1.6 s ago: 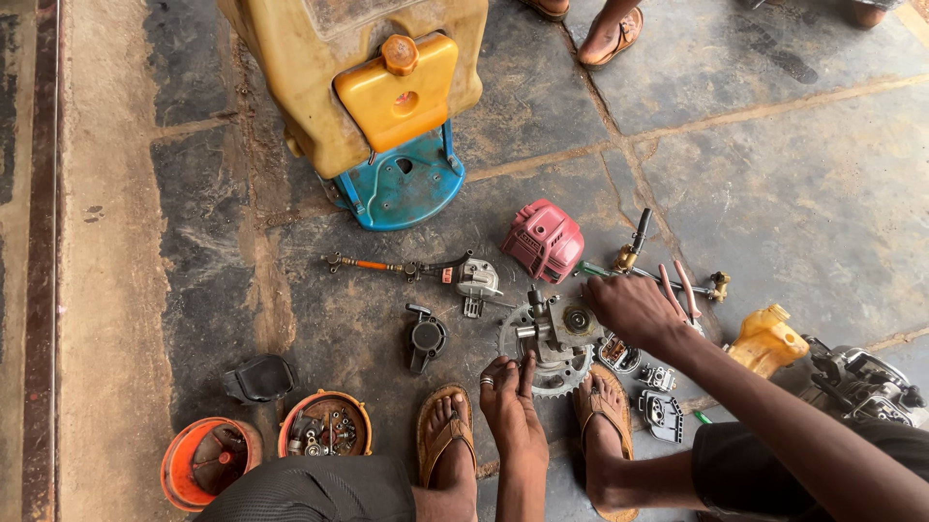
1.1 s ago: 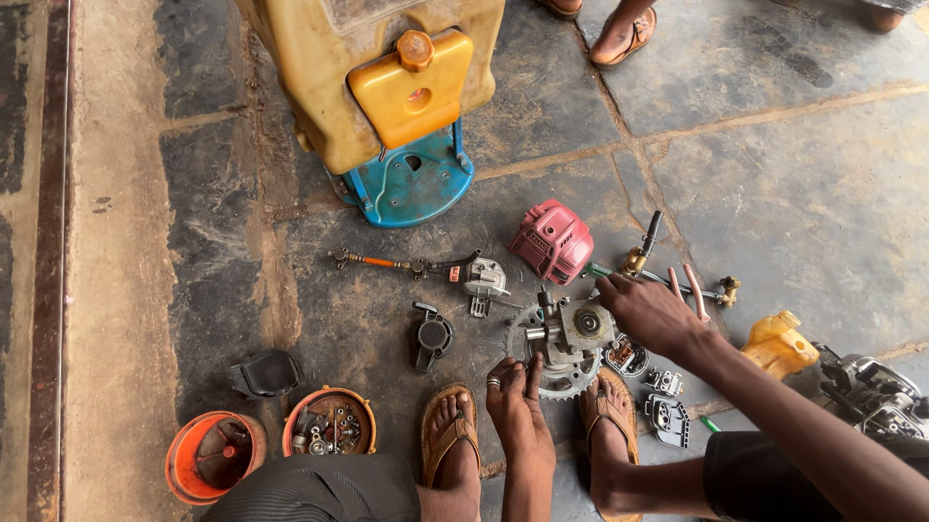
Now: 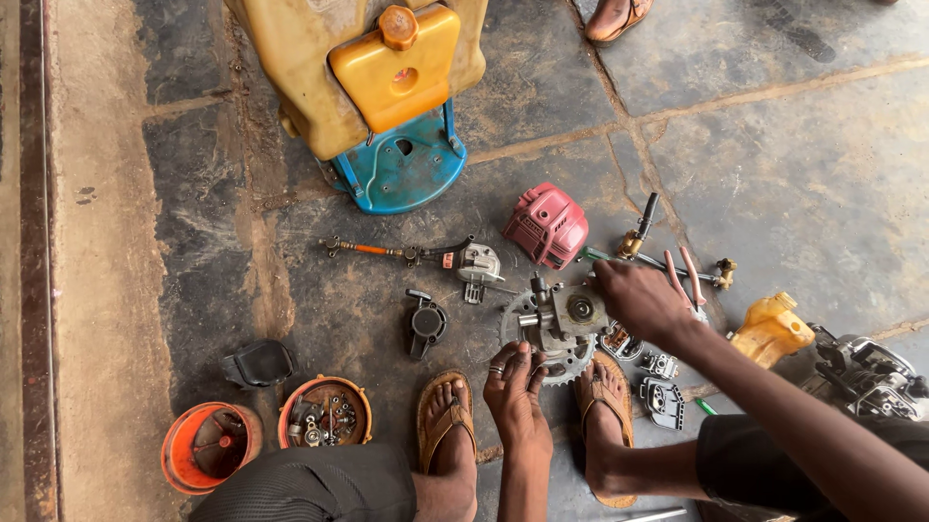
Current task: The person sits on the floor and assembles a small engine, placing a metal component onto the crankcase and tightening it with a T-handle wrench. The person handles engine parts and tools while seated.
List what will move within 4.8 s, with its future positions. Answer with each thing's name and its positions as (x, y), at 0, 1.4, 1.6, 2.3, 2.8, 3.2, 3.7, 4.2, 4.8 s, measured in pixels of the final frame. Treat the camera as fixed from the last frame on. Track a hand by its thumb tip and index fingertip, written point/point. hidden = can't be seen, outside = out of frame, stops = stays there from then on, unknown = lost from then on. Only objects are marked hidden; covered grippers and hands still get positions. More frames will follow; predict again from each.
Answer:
left hand: (524, 351)/(520, 348) (527, 334)/(519, 321) (538, 298)/(532, 287) (535, 297)/(540, 279) (552, 295)/(541, 281) stops
right hand: (596, 284)/(604, 282) (582, 286)/(599, 289) (578, 279)/(597, 297) (573, 277)/(590, 295) (570, 279)/(588, 294) stops

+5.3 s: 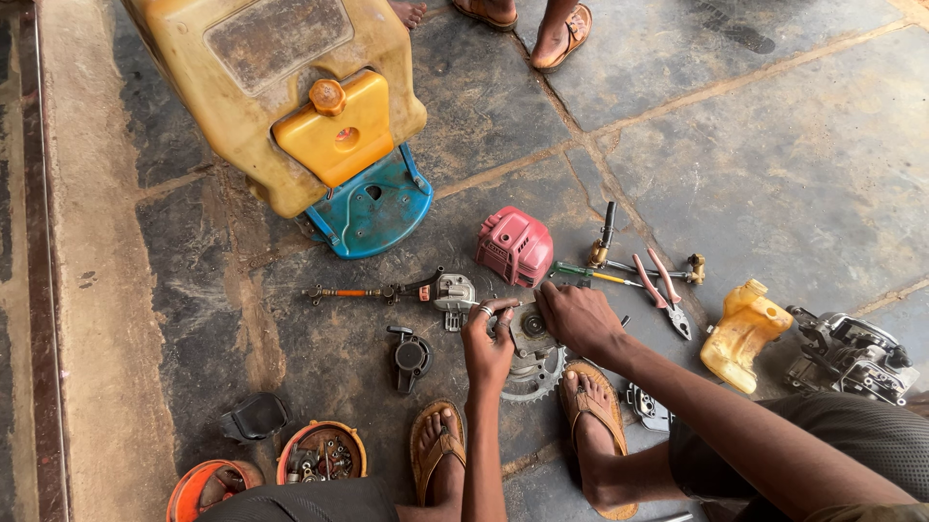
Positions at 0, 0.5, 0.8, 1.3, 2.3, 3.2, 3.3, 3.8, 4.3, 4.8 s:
right hand: (535, 295)/(554, 303) (534, 296)/(551, 302) (537, 306)/(550, 296) (545, 306)/(543, 290) (533, 295)/(546, 295) (531, 294)/(546, 301) (532, 296)/(551, 301) (570, 345)/(546, 331) (568, 352)/(558, 332) (560, 343)/(558, 335)

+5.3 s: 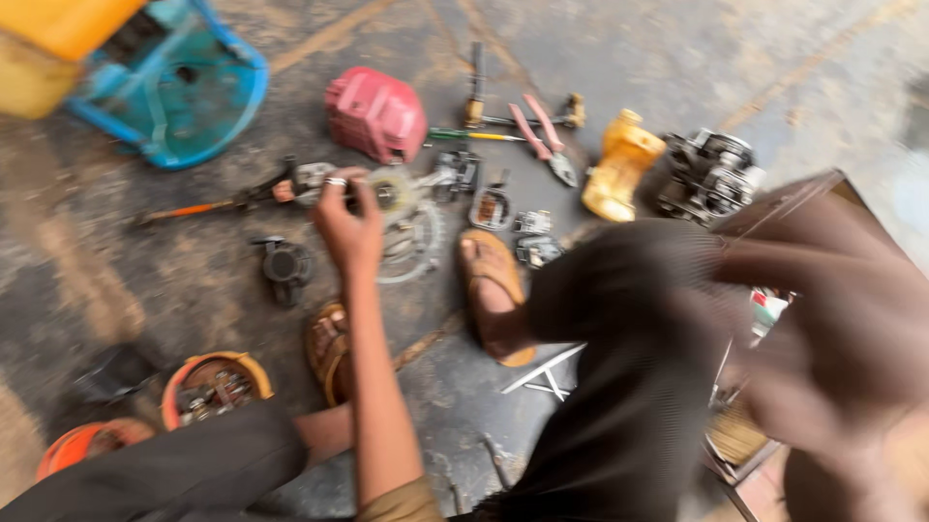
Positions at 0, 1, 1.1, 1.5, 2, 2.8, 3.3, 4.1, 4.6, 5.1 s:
large steel T-handle wrench: hidden (670, 307) (707, 245) (609, 125) (502, 115) (369, 99) (378, 89) (420, 83) (431, 88) (467, 75)
square metal gearbox housing: (389, 193) (404, 215) (408, 203) (407, 200) (405, 198) (406, 200) (378, 212) stops
small green-handled screwdriver: hidden (600, 251) (600, 251) (600, 251) (600, 251) (600, 251) (600, 251) (588, 100) outside hidden
left hand: (359, 178)/(363, 175) (407, 164)/(391, 171) (410, 165)/(391, 164) (390, 153)/(388, 170) (389, 150)/(387, 171) (385, 149)/(382, 161) (384, 151)/(406, 145) (411, 152)/(416, 134) (445, 151)/(421, 125) (439, 148)/(445, 125)
right hand: (649, 338)/(639, 286) (687, 278)/(675, 267) (766, 220)/(748, 191) (694, 64)/outside (532, 44)/outside (387, 68)/(389, 4) (487, 71)/(477, 97) (588, 118)/(587, 102) outside (535, 10)/outside

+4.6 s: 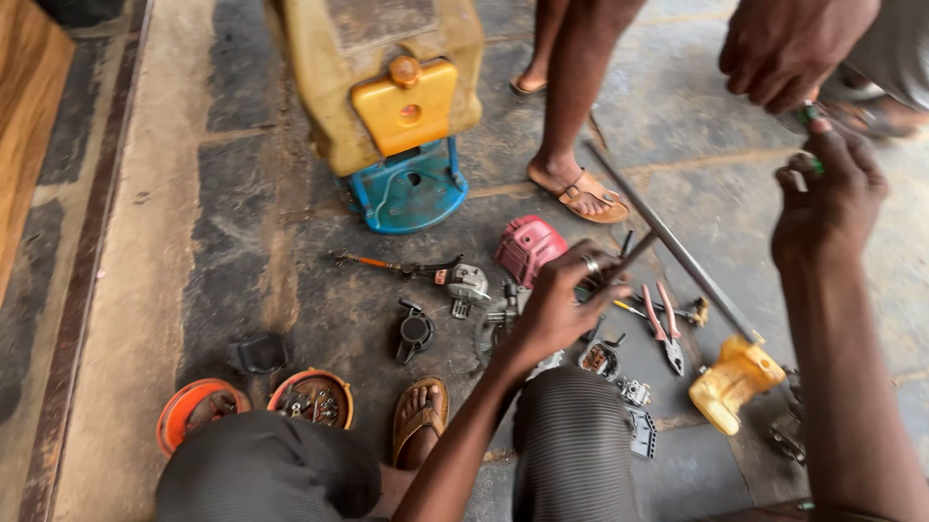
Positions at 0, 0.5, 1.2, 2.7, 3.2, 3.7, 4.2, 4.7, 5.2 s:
large steel T-handle wrench: (639, 249) (665, 251) (695, 282) (657, 306) (674, 297) (650, 297) stops
square metal gearbox housing: (520, 312) (520, 312) (520, 312) (520, 312) (565, 325) (560, 322) (560, 313) stops
left hand: (630, 292)/(620, 269) (621, 288)/(634, 276) (642, 316)/(653, 302) (596, 351)/(631, 292) (562, 351)/(567, 306) (571, 342)/(587, 291) (581, 334)/(586, 276) (578, 337)/(577, 289) (578, 335)/(583, 282)
right hand: (822, 123)/(822, 124) (752, 235)/(720, 205) (751, 269)/(732, 232) (737, 289)/(655, 300) (695, 269)/(709, 256) (660, 253)/(696, 270) (668, 236)/(692, 279) stops

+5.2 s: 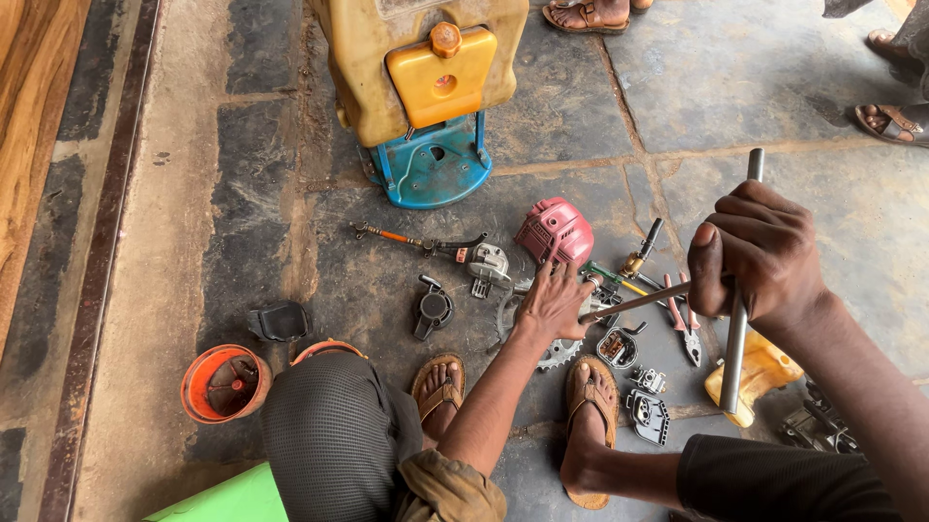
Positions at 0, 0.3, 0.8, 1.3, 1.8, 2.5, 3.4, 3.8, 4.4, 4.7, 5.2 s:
large steel T-handle wrench: (679, 290) (677, 290) (672, 295) (688, 297) (711, 310) (652, 298) (620, 278) (653, 269) (652, 279) (653, 288) (631, 284)
square metal gearbox housing: (575, 304) (574, 303) (575, 303) (572, 311) (563, 300) (555, 303) (553, 306) stops
left hand: (585, 327)/(593, 274) (586, 326)/(594, 270) (590, 322)/(591, 274) (598, 315)/(587, 265) (591, 300)/(558, 255) (569, 272)/(557, 250) (580, 287)/(565, 272) stops
right hand: (710, 222)/(725, 269) (713, 225)/(733, 274) (721, 220)/(725, 278) (790, 217)/(737, 253) (866, 229)/(788, 283) (750, 221)/(710, 278) (643, 244)/(689, 237) (701, 258)/(661, 229) (686, 271)/(712, 235) (700, 270)/(687, 250) (678, 294)/(632, 270)

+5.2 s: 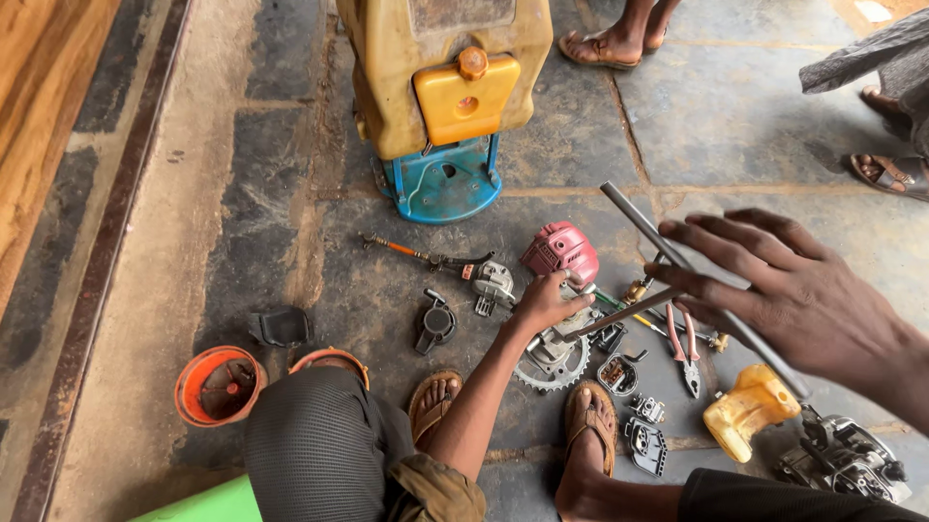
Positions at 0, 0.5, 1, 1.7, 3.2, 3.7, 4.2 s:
large steel T-handle wrench: (660, 299) (665, 311) (667, 301) (611, 297) (659, 308) (656, 320) (658, 266)
left hand: (591, 302)/(578, 287) (588, 329)/(580, 291) (593, 323)/(579, 281) (583, 333)/(571, 297) (585, 353)/(569, 300) stops
right hand: (707, 311)/(664, 284) (715, 276)/(674, 273) (704, 297)/(702, 274) (718, 303)/(658, 314) (672, 296)/(670, 278) (679, 319)/(687, 285) (666, 221)/(651, 244)

